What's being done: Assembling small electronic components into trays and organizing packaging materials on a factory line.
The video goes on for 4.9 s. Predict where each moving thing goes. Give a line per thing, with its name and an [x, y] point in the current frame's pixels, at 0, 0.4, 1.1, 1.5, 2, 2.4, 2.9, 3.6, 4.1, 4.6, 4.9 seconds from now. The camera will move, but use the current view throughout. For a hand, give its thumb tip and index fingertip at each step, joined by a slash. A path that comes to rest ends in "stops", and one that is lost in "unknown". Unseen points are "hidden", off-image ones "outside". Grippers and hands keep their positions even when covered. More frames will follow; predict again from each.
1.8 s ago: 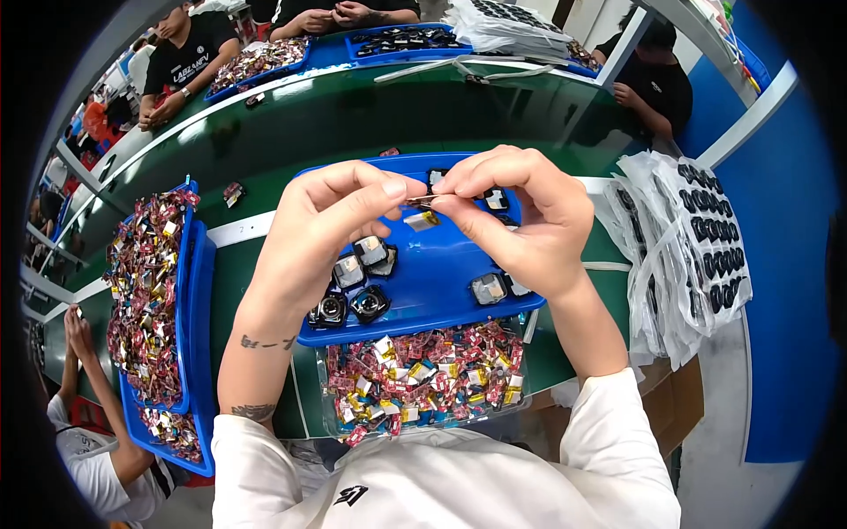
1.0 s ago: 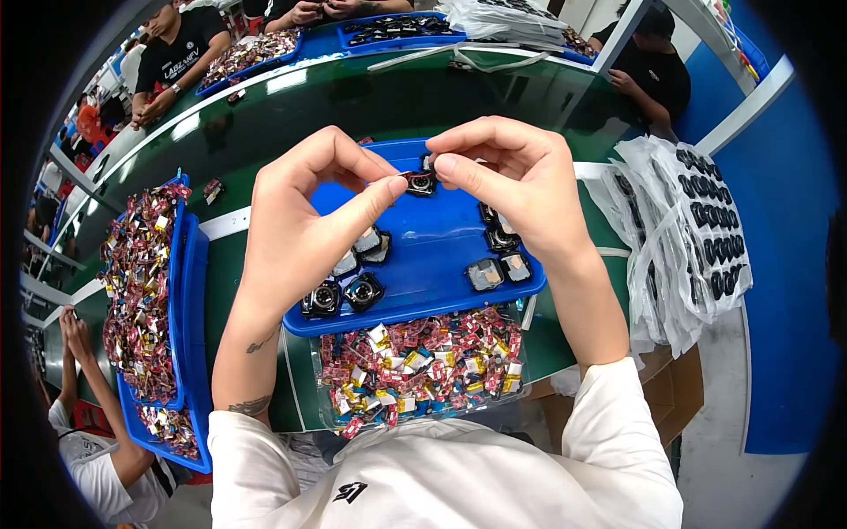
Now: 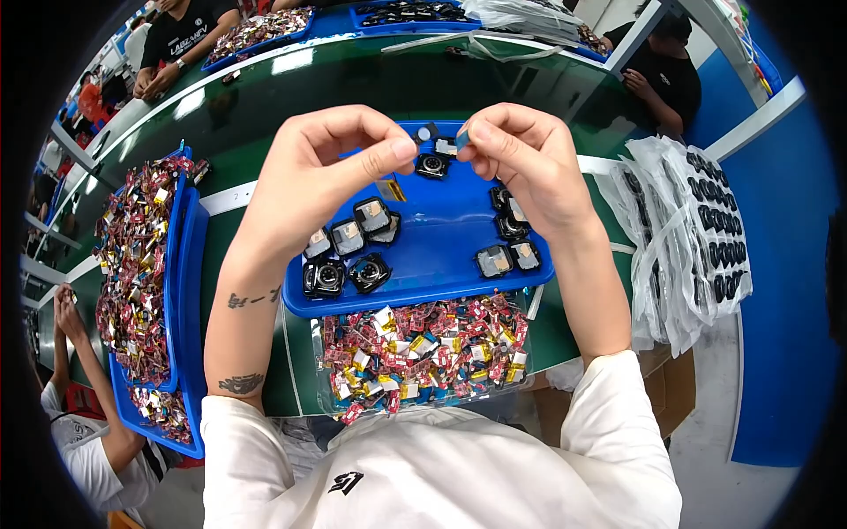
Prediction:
red circuit board with battery: [394, 159] [319, 130] [323, 132] [330, 138] [329, 170] [353, 175] [353, 177] [414, 151] [413, 137] [443, 108] [435, 110]
black watch case: [447, 147] [447, 147] [443, 147] [438, 203] [409, 173] [409, 176] [410, 183] [438, 150] [418, 135] [448, 107] hidden
left hand: [410, 148]/[407, 153] [323, 100]/[338, 103] [331, 114]/[338, 114] [340, 123]/[347, 127] [376, 170]/[368, 177] [387, 177]/[378, 182] [386, 179]/[378, 181] [405, 164]/[395, 168] [420, 150]/[379, 168] [315, 77]/[312, 122] [331, 59]/[344, 94]
right hand: [467, 136]/[457, 150] [406, 255]/[378, 246] [461, 165]/[455, 152] [431, 217]/[436, 202] [409, 167]/[396, 150] [409, 185]/[390, 155] [411, 184]/[391, 149] [438, 142]/[429, 120] [436, 142]/[434, 121] [444, 98]/[445, 93] [427, 116]/[427, 103]

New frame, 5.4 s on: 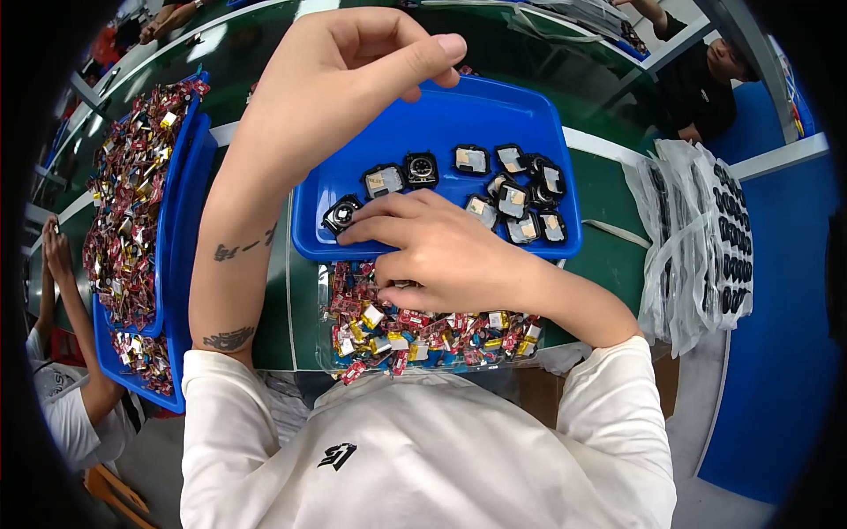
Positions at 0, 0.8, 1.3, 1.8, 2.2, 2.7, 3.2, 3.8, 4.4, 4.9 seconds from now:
red circuit board with battery: hidden [485, 120] [472, 112] [448, 118] [439, 97] [445, 111] [427, 103] [431, 112] [456, 112] [502, 118]
black watch case: [471, 160] [471, 160] [471, 160] [471, 160] [471, 160] [471, 160] [471, 147] [479, 129] [493, 124] [515, 116]
left hand: [460, 50]/[438, 73] [455, 124]/[442, 109] [463, 117]/[452, 100] [463, 129]/[453, 123] [471, 116]/[461, 112] [481, 129]/[471, 129] [462, 117]/[459, 118] [461, 117]/[453, 115] [468, 115]/[459, 102] [485, 137]/[476, 139]
right hand: [393, 300]/[393, 274] [499, 138]/[501, 124] [512, 120]/[485, 115] [499, 130]/[499, 108] [524, 113]/[502, 116] [509, 110]/[510, 100] [480, 136]/[467, 105] [487, 126]/[474, 98] [510, 111]/[501, 93] [510, 115]/[520, 105]

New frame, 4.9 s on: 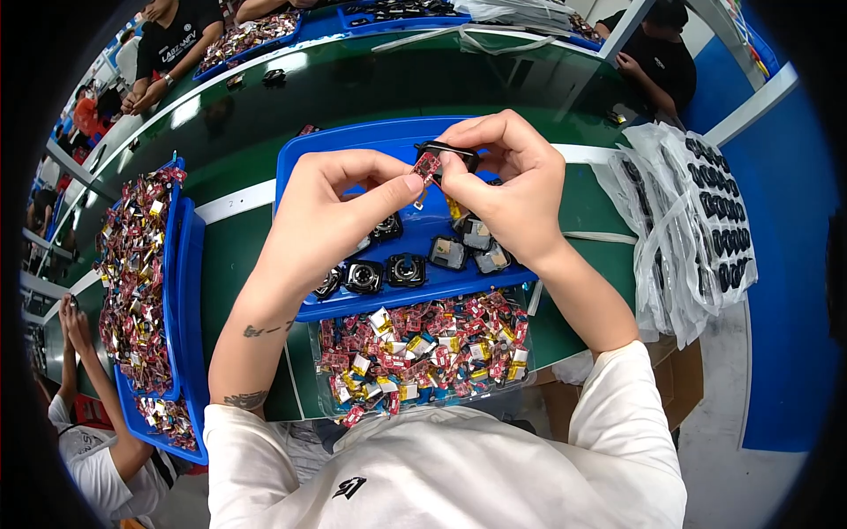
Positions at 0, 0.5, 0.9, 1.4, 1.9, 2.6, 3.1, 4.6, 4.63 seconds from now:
red circuit board with battery: [427, 167] [422, 145] [464, 108] [490, 116] [490, 116] [490, 116] [490, 116] hidden hidden
black watch case: [447, 157] [421, 136] [470, 109] hidden hidden hidden hidden hidden hidden
clear plastic blister tray: hidden hidden hidden hidden hidden hidden [726, 227] [472, 342] [461, 345]
white packing sheet: [703, 209] [703, 209] [703, 209] [703, 209] [703, 209] [703, 209] [706, 198] [464, 267] [454, 269]
batch of black watch cases: [719, 212] [719, 212] [719, 212] [719, 212] [719, 212] [719, 212] [721, 207] [459, 298] [447, 305]
left hand: [418, 187]/[415, 189] [396, 152]/[379, 159] [339, 113]/[331, 169] [351, 126]/[363, 154] [672, 240]/[657, 237] [712, 210]/[692, 204] [702, 193]/[696, 192] [376, 390]/[314, 287] [362, 394]/[303, 296]
right hand: [443, 157]/[451, 144] [442, 131]/[440, 109] [461, 100]/[467, 94] [625, 196]/[630, 180] [727, 275]/[730, 271] [712, 298]/[723, 291] [726, 295]/[731, 295] [596, 323]/[616, 241] [589, 325]/[607, 242]

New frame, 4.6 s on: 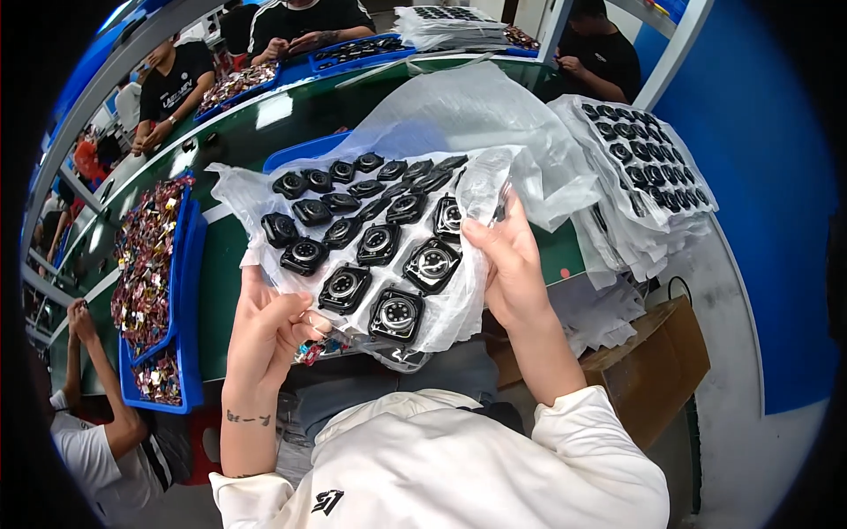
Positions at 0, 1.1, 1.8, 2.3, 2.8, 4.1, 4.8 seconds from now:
clear plastic blister tray: [375, 251] [361, 237] [318, 162] [296, 145] [296, 129] [734, 305] [656, 351]
white packing sheet: [388, 225] [383, 204] [324, 120] [305, 94] [313, 79] [518, 87] [512, 332]
batch of black watch cases: [371, 234] [330, 233] hidden hidden hidden [358, 182] [358, 182]
left hand: [302, 295]/[271, 237] [271, 271]/[267, 263] [220, 211]/[257, 210] [206, 192]/[248, 201] [233, 188]/[232, 207] [371, 58]/[401, 63] [482, 386]/[508, 364]
right hand: [477, 221]/[494, 169] [477, 205]/[492, 170] [482, 72]/[474, 52] [467, 41]/[449, 29] [467, 14]/[446, 10] [735, 396]/[733, 382] [524, 350]/[517, 344]

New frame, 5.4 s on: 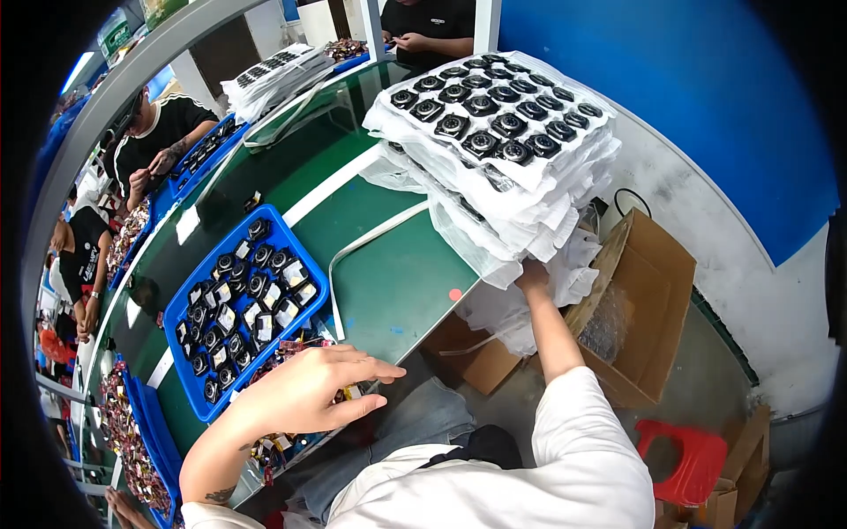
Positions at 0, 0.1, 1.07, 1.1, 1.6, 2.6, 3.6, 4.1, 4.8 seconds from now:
white packing sheet: [490, 112] [490, 112] [493, 95] [491, 94] [506, 91] [510, 94] [526, 131] [528, 133] [520, 132]
batch of black watch cases: [494, 108] [494, 108] [490, 73] [488, 73] [503, 67] [506, 65] [535, 113] [545, 114] [538, 110]
left hand: [385, 404]/[403, 374] [374, 387]/[389, 364] [422, 92]/[400, 81] [407, 89]/[384, 80] [426, 88]/[406, 79] [483, 32]/[484, 38] [507, 70]/[509, 67] [502, 69]/[497, 71] [491, 55]/[488, 57]
right hand: [516, 270]/[530, 256] [502, 282]/[510, 273] [570, 102]/[578, 107] [567, 102]/[574, 106] [575, 95]/[580, 99] [558, 78]/[555, 72] [544, 94]/[542, 93] [556, 68]/[561, 79] [506, 64]/[517, 63]

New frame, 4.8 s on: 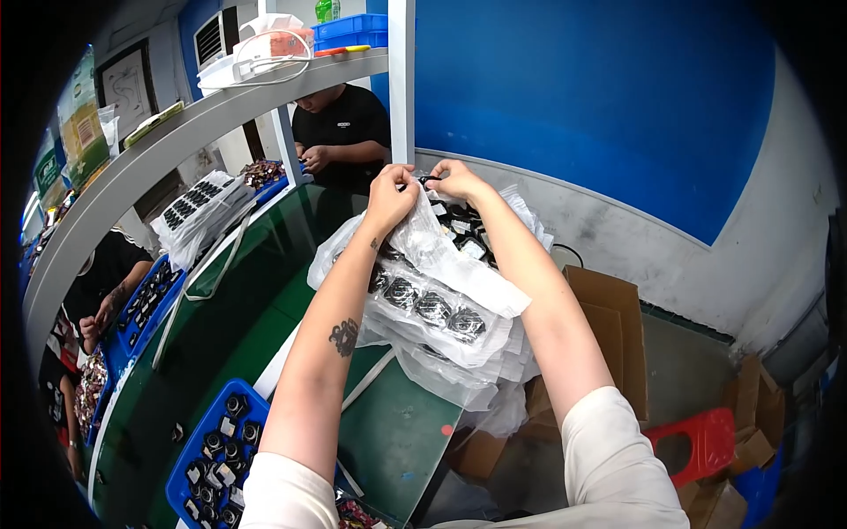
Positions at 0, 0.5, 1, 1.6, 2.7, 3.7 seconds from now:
white packing sheet: [450, 251] [456, 251] [469, 242] [455, 233] [332, 168] [254, 495]
batch of black watch cases: [463, 227] [474, 236] [480, 234] [465, 227] [372, 152] [242, 519]
left hand: [411, 184]/[408, 187] [434, 188]/[434, 183] [433, 184]/[429, 183] [434, 186]/[430, 184] [265, 129]/[267, 127] [214, 471]/[202, 454]
right hand: [424, 185]/[433, 180] [443, 174]/[429, 159] [525, 229]/[527, 221] [491, 281]/[487, 259] [423, 134]/[409, 128] [213, 470]/[186, 445]

